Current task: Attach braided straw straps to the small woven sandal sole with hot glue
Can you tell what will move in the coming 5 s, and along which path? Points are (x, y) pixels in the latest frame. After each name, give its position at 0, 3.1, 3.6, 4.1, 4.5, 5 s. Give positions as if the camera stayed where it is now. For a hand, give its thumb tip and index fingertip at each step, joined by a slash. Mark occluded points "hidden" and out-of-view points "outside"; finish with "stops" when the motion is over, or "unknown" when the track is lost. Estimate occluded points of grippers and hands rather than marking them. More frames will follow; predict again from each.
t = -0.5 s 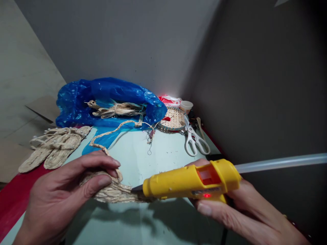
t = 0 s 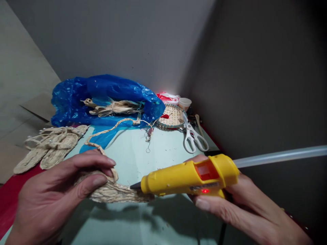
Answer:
yellow hot glue gun: (194, 178) (202, 179) (199, 163) (198, 150) (185, 155) (172, 168)
small woven straw sandal sole: (113, 191) hidden hidden hidden (99, 158) (114, 167)
braided straw strand: (100, 134) hidden hidden hidden (93, 126) (88, 127)
right hand: (193, 202)/(179, 192) (205, 200)/(195, 190) unknown

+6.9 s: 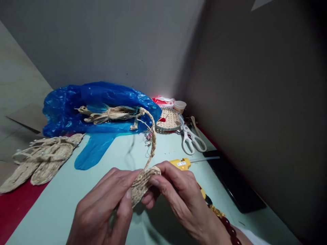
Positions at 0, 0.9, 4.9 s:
braided straw strand: (154, 136) (150, 139) (180, 142)
left hand: (128, 192)/(149, 174) (131, 193)/(150, 178) (151, 184)/(148, 183)
right hand: (151, 174)/(148, 191) (148, 179)/(147, 196) (148, 171)/(145, 167)

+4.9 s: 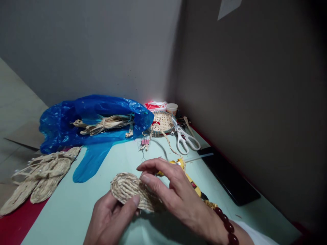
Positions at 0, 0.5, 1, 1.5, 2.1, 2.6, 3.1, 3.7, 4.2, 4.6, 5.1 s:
small woven straw sandal sole: (135, 191) (138, 193) (140, 201) (129, 184) (129, 181) (122, 177) (101, 171) (114, 181) (123, 191) (134, 183) (129, 192)
braided straw strand: (170, 144) (172, 148) (171, 143) (172, 142) (171, 145) (170, 147) (151, 180) (160, 200) (161, 216) (168, 155) (168, 159)
left hand: (143, 188)/(143, 187) (151, 192)/(149, 197) (140, 191)/(138, 190) (127, 179)/(126, 173) (132, 178)/(132, 172) (125, 171)/(125, 178) (100, 169)/(100, 174) (110, 172)/(117, 174) (115, 181)/(124, 173) (122, 180)/(126, 166) (82, 172)/(88, 172)
right hand: (140, 176)/(137, 172) (142, 180)/(145, 192) (151, 163)/(156, 179) (144, 173)/(141, 181) (141, 181)/(142, 190) (145, 182)/(138, 186) (175, 142)/(183, 166) (152, 176)/(146, 185) (150, 176)/(148, 171) (134, 193)/(137, 182) (131, 210)/(140, 199)

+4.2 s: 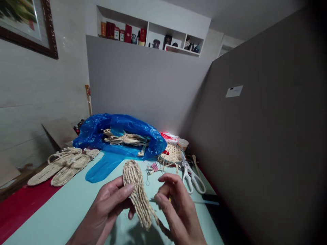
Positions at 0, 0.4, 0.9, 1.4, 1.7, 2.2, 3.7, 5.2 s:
small woven straw sandal sole: (138, 193) (145, 193) (137, 201) (132, 210) (128, 216) (126, 212) (129, 203) (128, 188)
braided straw strand: (163, 228) (176, 179) (176, 183) (174, 183) (173, 184) (174, 183) (182, 187) (178, 183)
left hand: (136, 182)/(141, 180) (142, 183)/(142, 177) (118, 166)/(116, 170) (120, 169)/(115, 187) (123, 170)/(109, 189) (120, 172)/(126, 175) (141, 191)/(134, 186) (137, 181)/(132, 174)
right hand: (161, 190)/(158, 187) (144, 200)/(143, 196) (138, 215)/(142, 215) unknown

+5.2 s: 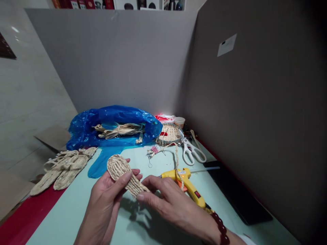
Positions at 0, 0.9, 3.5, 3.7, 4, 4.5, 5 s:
small woven straw sandal sole: (127, 176) (130, 174) (142, 195) (140, 196) (137, 199) (140, 199) (142, 202)
braided straw strand: (177, 160) (176, 155) (154, 159) (153, 158) (156, 158) (165, 160) (160, 161)
left hand: (134, 168)/(130, 163) (141, 177)/(139, 174) unknown
right hand: (138, 193)/(142, 200) (150, 187)/(138, 182) (144, 179)/(143, 185) (145, 180)/(144, 184) (143, 185)/(145, 184) (154, 174)/(156, 179) (152, 172)/(159, 181)

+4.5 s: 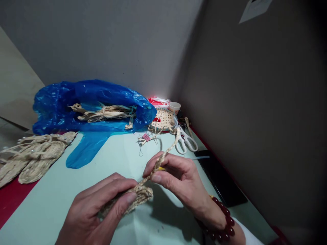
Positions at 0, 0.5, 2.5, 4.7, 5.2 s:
yellow hot glue gun: (161, 169) (161, 169) (172, 167) hidden (179, 160)
small woven straw sandal sole: (129, 201) (132, 203) (102, 173) (114, 176) (116, 178)
braided straw strand: (162, 158) (155, 158) (110, 124) (138, 147) (140, 148)
left hand: (137, 192)/(141, 192) (140, 193)/(145, 184) (100, 163)/(101, 159) (112, 174)/(121, 168) (109, 180)/(118, 172)
right hand: (148, 175)/(150, 183) (144, 172)/(153, 181) (177, 180)/(181, 179) unknown

